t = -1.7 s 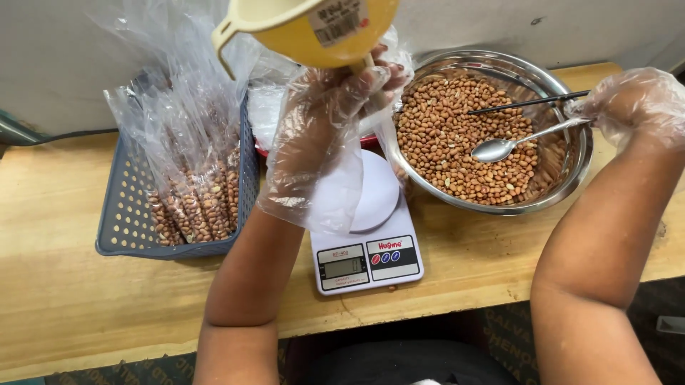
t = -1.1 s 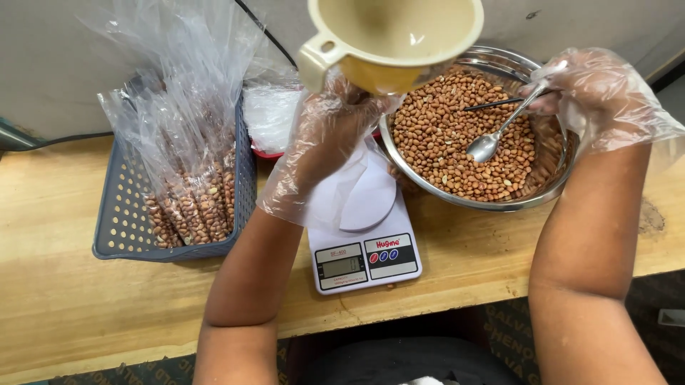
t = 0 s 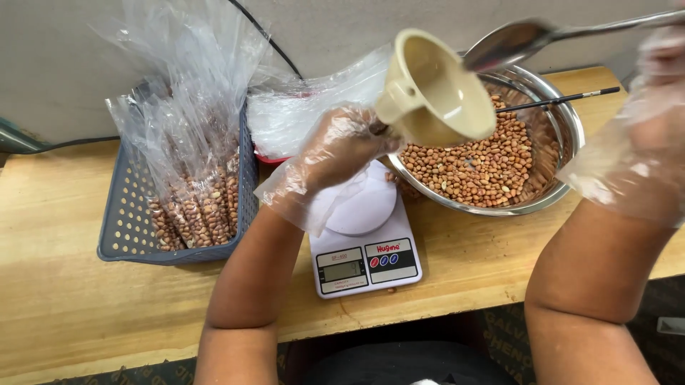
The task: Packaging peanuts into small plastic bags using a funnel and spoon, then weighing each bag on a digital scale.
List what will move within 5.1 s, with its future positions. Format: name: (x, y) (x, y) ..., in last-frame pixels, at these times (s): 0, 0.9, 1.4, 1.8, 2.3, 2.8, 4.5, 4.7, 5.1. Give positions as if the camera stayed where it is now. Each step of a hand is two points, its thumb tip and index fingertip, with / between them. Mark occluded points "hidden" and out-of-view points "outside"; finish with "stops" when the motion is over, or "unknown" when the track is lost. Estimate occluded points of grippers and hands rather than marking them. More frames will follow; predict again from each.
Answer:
cream plastic funnel: (433, 91) (351, 38) (365, 36) (470, 67) (476, 130) stops
metal spoon: (551, 35) (472, 124) (532, 139) stops
narrow clear plastic bag: (390, 171) (385, 153) (392, 160) (407, 181) (409, 162) (399, 165) (364, 195) stops
left hand: (401, 139)/(401, 139) (376, 99)/(389, 84) (384, 96)/(396, 68) (433, 143)/(433, 112) (422, 124)/(430, 125) (392, 198)/(403, 121) (310, 150)/(317, 146) (312, 155)/(321, 154) (313, 155)/(321, 153)
right hand: (661, 48)/(671, 53) (652, 85)/(627, 20) (566, 113)/(585, 106) (500, 125)/(508, 87) (442, 149)/(451, 92) (398, 146)/(393, 152) unknown

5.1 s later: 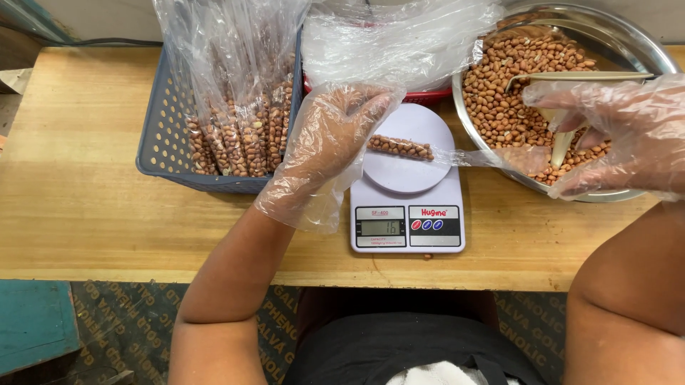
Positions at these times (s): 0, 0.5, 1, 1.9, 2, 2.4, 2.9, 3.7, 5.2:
narrow clear plastic bag: (431, 154) (431, 154) (431, 154) (431, 154) (438, 154) (452, 132) (424, 58) (124, 124) hidden
left hand: (388, 96)/(392, 96) (396, 100)/(397, 99) (396, 101)/(402, 99) (401, 105)/(406, 100) (399, 106)/(405, 101) (435, 149)/(465, 125) (429, 134)/(424, 123) (350, 125)/(349, 121) (415, 162)/(411, 178)
right hand: (561, 194)/(541, 99) (563, 194)/(539, 99) (546, 196)/(520, 101) (515, 181)/(491, 155) (512, 152)/(511, 161) (518, 118)/(509, 111) outside (76, 112)/(101, 128) outside

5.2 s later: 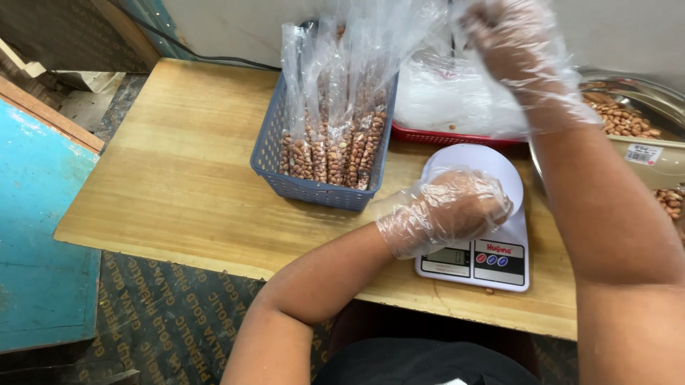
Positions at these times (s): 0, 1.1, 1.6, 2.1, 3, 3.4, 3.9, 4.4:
cream plastic funnel: (648, 163) (648, 163) outside outside (636, 97) (564, 113) (560, 119) (560, 105)
narrow clear plastic bag: (462, 32) (623, 246) (601, 208) (599, 197) (597, 228) (567, 233) (578, 226) (585, 239)
left hand: (498, 197)/(490, 211) (678, 165)/(682, 165) (646, 170)/(620, 186) (645, 160)/(608, 174) (656, 163)/(626, 149) (620, 160)/(614, 148) (634, 160)/(621, 125) (617, 156)/(606, 150)
right hand: (461, 18)/(460, 24) outside outside outside outside outside outside outside

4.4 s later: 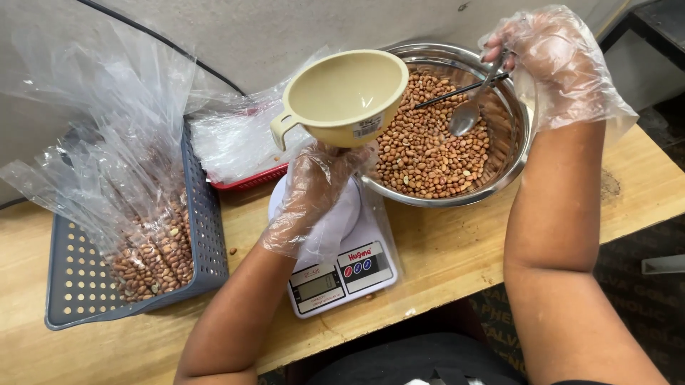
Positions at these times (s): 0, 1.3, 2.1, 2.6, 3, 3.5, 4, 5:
cream plastic funnel: (345, 99) (348, 87) (321, 87) (359, 123) (357, 132) (365, 113) (304, 87) (265, 75)
metal spoon: (479, 94) (485, 66) (471, 88) (457, 116) (450, 80) (417, 57) (446, 213) (297, 149)
narrow clear plastic bag: (382, 230) (380, 227) (368, 217) (380, 209) (368, 201) (351, 191) (341, 215) (341, 197)
left hand: (364, 149)/(362, 143) (357, 152)/(367, 137) (293, 133)/(324, 110) (324, 158)/(337, 152) (313, 152)/(324, 168) (342, 157)/(342, 154) (327, 158)/(341, 129) (312, 139)/(321, 116)
right hand: (492, 36)/(486, 46) (575, 37)/(599, 33) (524, 10)/(519, 24) (481, 78)/(475, 77) (516, 21)/(518, 17) outside/(505, 2) (534, 117)/(571, 78) (410, 56)/(438, 67)

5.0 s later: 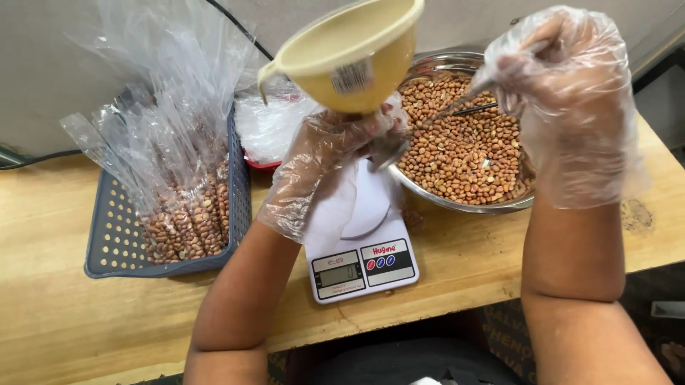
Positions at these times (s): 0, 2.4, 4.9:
cream plastic funnel: (348, 59) (383, 82) (430, 118)
metal spoon: (433, 118) (576, 56) (595, 68)
narrow clear plastic bag: (394, 187) (368, 148) (372, 128)
left hand: (378, 126)/(384, 107) (376, 131)/(378, 123) (374, 127)/(389, 105)
right hand: (489, 58)/(513, 72) (654, 50)/(666, 68) outside/(655, 33)

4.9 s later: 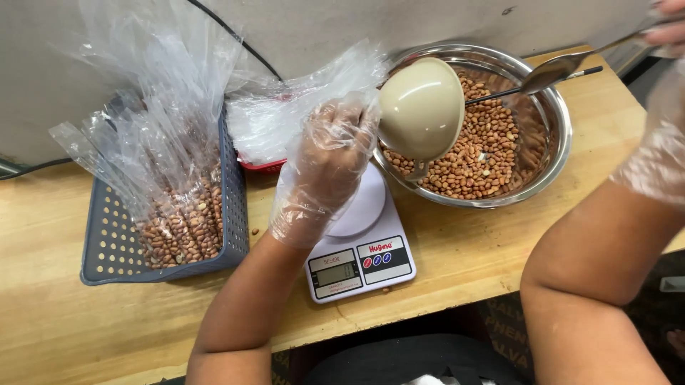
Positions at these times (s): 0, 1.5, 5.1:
cream plastic funnel: (420, 110) (425, 187) (378, 100)
metal spoon: (589, 53) (522, 115) (522, 115)
thin black stick: (519, 90) (519, 90) (529, 66)
left hand: (364, 121)/(377, 99) (335, 138)/(342, 98) (323, 177)/(325, 161)
right hand: (679, 21)/(648, 16) (575, 71)/(596, 71) (576, 59)/(581, 60)

